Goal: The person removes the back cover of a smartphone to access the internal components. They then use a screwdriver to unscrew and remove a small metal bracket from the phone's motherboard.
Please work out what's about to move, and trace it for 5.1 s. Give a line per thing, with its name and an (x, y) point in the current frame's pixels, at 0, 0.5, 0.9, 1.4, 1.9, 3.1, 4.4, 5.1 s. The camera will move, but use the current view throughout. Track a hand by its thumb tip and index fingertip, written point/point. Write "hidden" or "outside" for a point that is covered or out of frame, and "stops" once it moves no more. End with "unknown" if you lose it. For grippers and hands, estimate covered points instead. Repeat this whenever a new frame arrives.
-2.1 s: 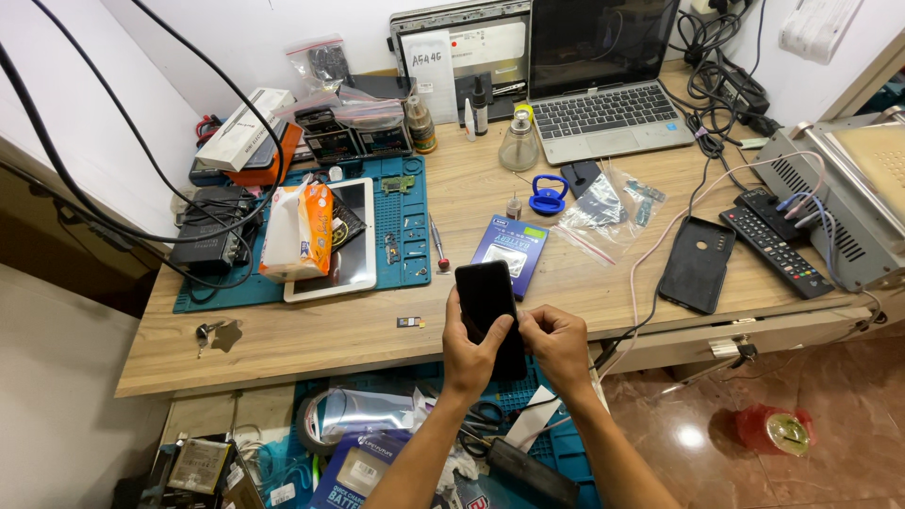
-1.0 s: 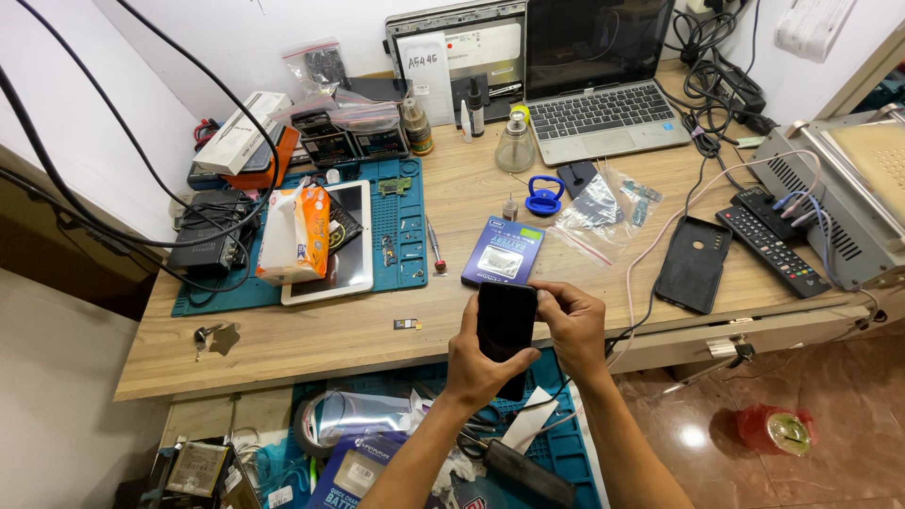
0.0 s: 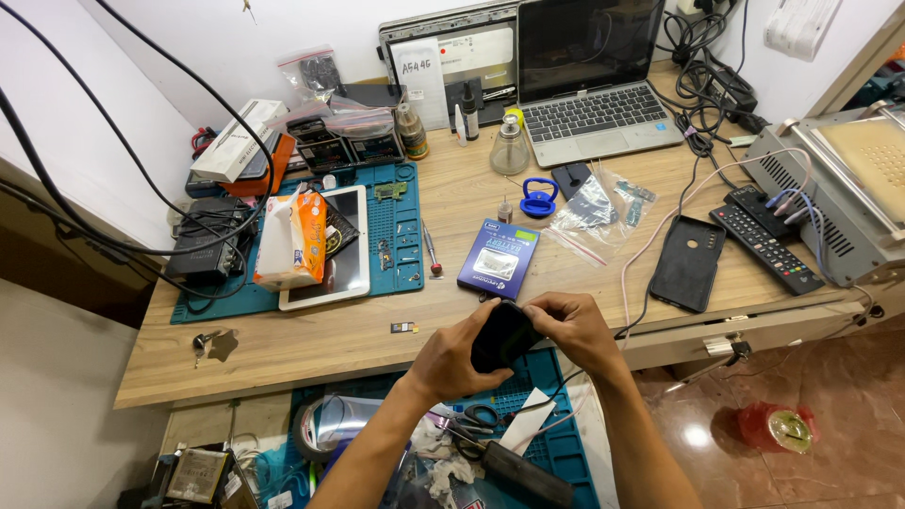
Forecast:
black smartphone: (503, 336) (502, 341) (483, 305) (467, 292) (460, 291) (444, 315) (458, 319) (455, 318)
left hand: (511, 371)/(502, 297) (496, 376)/(503, 302) (480, 326)/(437, 250) (479, 255)/(426, 272) (471, 259)/(425, 261) (492, 337)/(511, 328) (442, 317)/(467, 290) (437, 328)/(466, 291)
right hand: (526, 310)/(516, 310) (522, 308)/(506, 296) (544, 293)/(537, 275) (521, 315)/(518, 297) (507, 316)/(501, 297) (499, 342)/(480, 351) (478, 365)/(476, 318) (481, 366)/(479, 320)

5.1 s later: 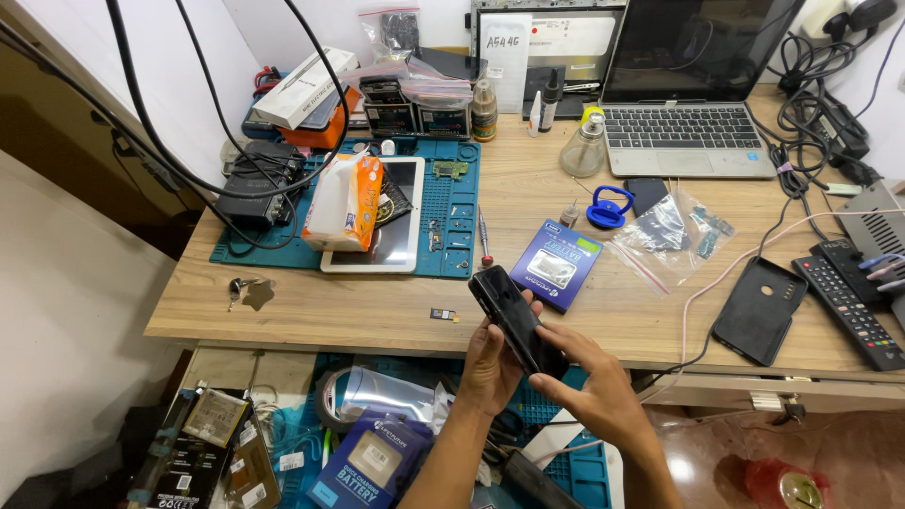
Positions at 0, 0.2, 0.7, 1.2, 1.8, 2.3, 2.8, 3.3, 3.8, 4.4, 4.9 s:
black smartphone: (512, 322) (508, 326) (512, 329) (511, 330) (499, 326) (455, 316) (383, 319) (434, 333) (428, 331) (433, 335) (470, 344)
black phone back cover: (519, 318) (519, 319) (538, 310) (547, 303) (586, 290) (631, 296) stops
blue battery box: (556, 264) (556, 264) (556, 264) (556, 264) (556, 264) (556, 264) (556, 264) (556, 264) (537, 301) (509, 208) (521, 190)
left hand: (495, 330)/(525, 295) (493, 330)/(523, 295) (493, 323)/(519, 304) (486, 319)/(517, 302) (466, 320)/(496, 290) (413, 313)/(448, 281) (332, 324)/(373, 286) (390, 318)/(429, 293) (385, 320)/(429, 291) (391, 323)/(438, 295) (431, 322)/(484, 304)
right hand: (533, 379)/(536, 328) (538, 376)/(535, 328) (570, 350)/(552, 325) (586, 336)/(558, 326) (615, 322)/(587, 308) (662, 320)/(661, 303) (503, 354)/(497, 329) (543, 317)/(554, 294) (521, 376)/(527, 318) (516, 225)/(516, 210) (533, 217)/(523, 208)

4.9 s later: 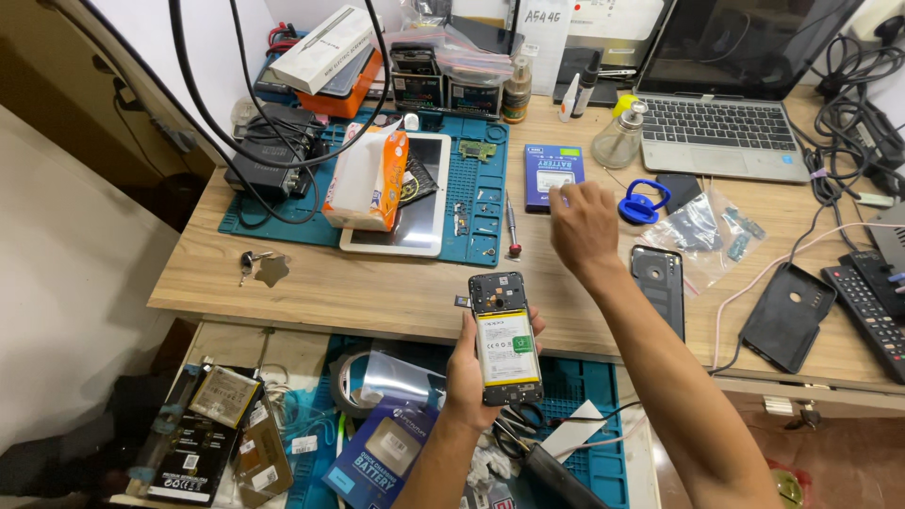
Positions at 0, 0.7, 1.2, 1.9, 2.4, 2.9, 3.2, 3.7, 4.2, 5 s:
black smartphone: (505, 338) (518, 346) (539, 360) (566, 327) (568, 312) stops
precision screwdriver with red cap: (512, 228) (537, 241) (599, 352) (581, 403) (638, 307) (639, 299) (633, 298) (628, 290) (621, 283) (606, 272)
left hand: (466, 313)/(520, 297) (479, 318)/(534, 307) (535, 346)/(556, 336) (535, 351)/(544, 355) (590, 374)/(578, 312) (588, 372)/(570, 316) (587, 371)/(570, 316) (583, 367)/(571, 313) stops
right hand: (570, 208)/(558, 198) (545, 256)/(532, 235) (576, 362)/(572, 333) (594, 373)/(577, 358) (641, 321)/(639, 306) (638, 304)/(635, 294) (630, 300)/(629, 294) (626, 290)/(622, 288) (622, 284)/(623, 284) (602, 293)/(594, 255)

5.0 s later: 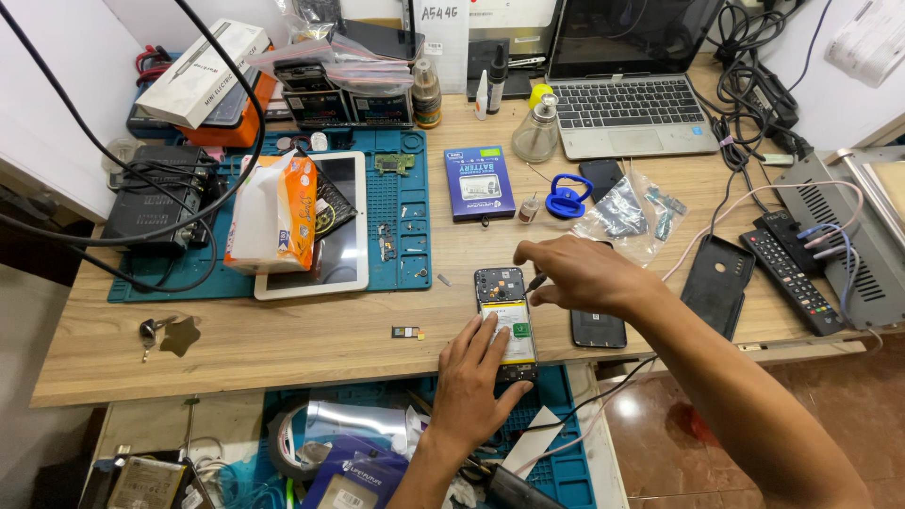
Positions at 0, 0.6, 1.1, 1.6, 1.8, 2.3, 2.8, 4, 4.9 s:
precision screwdriver with red cap: (536, 283) (534, 284) (532, 285) (531, 285) (531, 286) (541, 286) (540, 272) (534, 281) (557, 278)
left hand: (527, 382)/(506, 328) (541, 376)/(512, 336) (531, 368)/(508, 329) (531, 369)/(508, 329) (531, 368)/(508, 329) (535, 337)/(518, 308) (554, 282)/(550, 274) (566, 312)/(547, 297) (550, 310)/(541, 302)
right hand: (535, 306)/(522, 267) (526, 277)/(536, 263) (529, 281)/(546, 275) (532, 285)/(541, 279) (529, 289)/(543, 276) (520, 250)/(526, 275) (547, 211)/(535, 191) (571, 242)/(562, 250) (530, 294)/(532, 294)

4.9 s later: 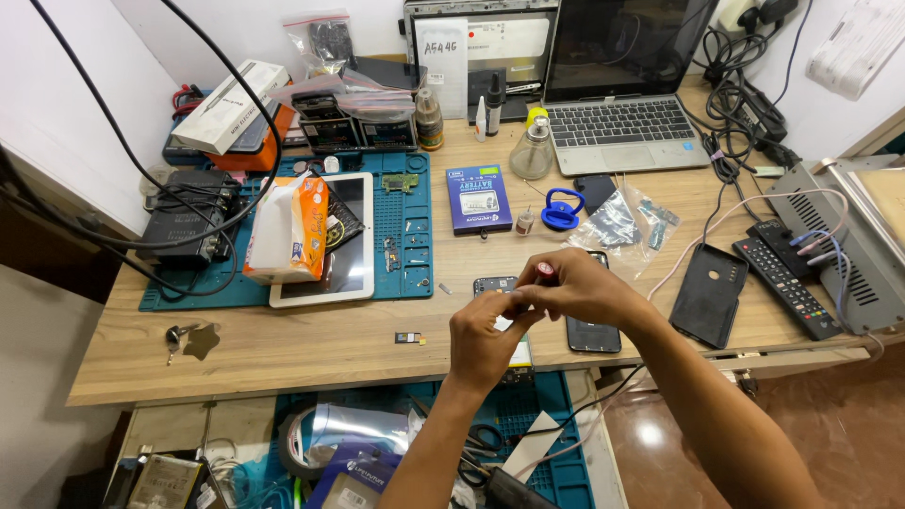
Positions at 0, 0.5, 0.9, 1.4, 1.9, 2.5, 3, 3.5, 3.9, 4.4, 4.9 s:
precision screwdriver with red cap: (542, 280) (535, 293) (535, 292) (535, 293) (526, 287) (530, 285) (532, 287) (513, 292) (508, 295) (511, 296) (498, 293)
left hand: (536, 310)/(527, 303) (496, 323)/(485, 307) (495, 324)/(484, 309) (495, 324)/(485, 309) (495, 325)/(484, 310) (496, 325)/(485, 310) (496, 325)/(485, 310) (496, 323)/(483, 309) (485, 318)/(485, 318) stops
right hand: (516, 295)/(519, 296) (532, 293)/(541, 292) (533, 294)/(541, 292) (534, 293)/(544, 291) (524, 290)/(518, 275) (529, 295)/(521, 276) (527, 295)/(527, 277) (525, 294)/(523, 290) (517, 295)/(517, 292) (521, 292)/(526, 291) (506, 287)/(508, 283)

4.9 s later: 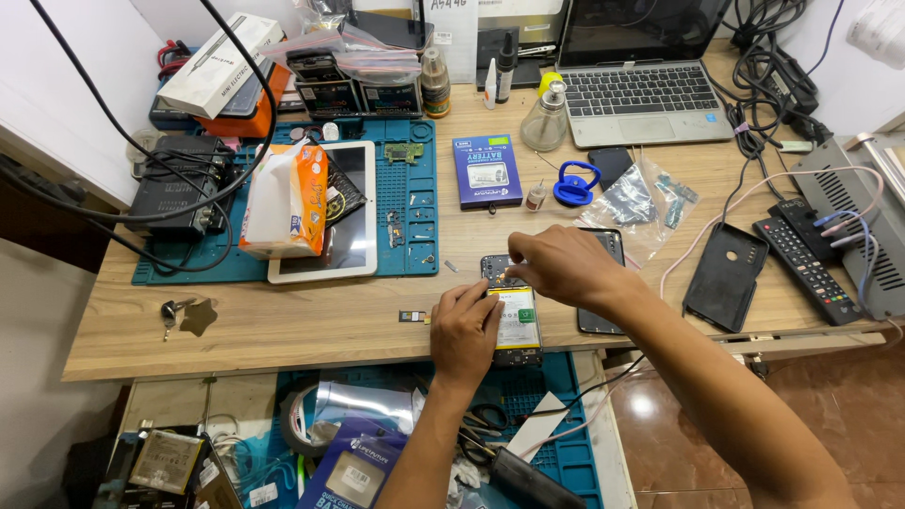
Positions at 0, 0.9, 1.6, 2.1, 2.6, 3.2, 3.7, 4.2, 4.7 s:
left hand: (499, 303)/(498, 298) (571, 316)/(556, 320) (580, 300)/(588, 304) (496, 299)/(492, 317) (481, 291)/(486, 284) (485, 295)/(491, 286) (490, 295)/(495, 287) (492, 296)/(497, 287) (504, 297)/(498, 289)

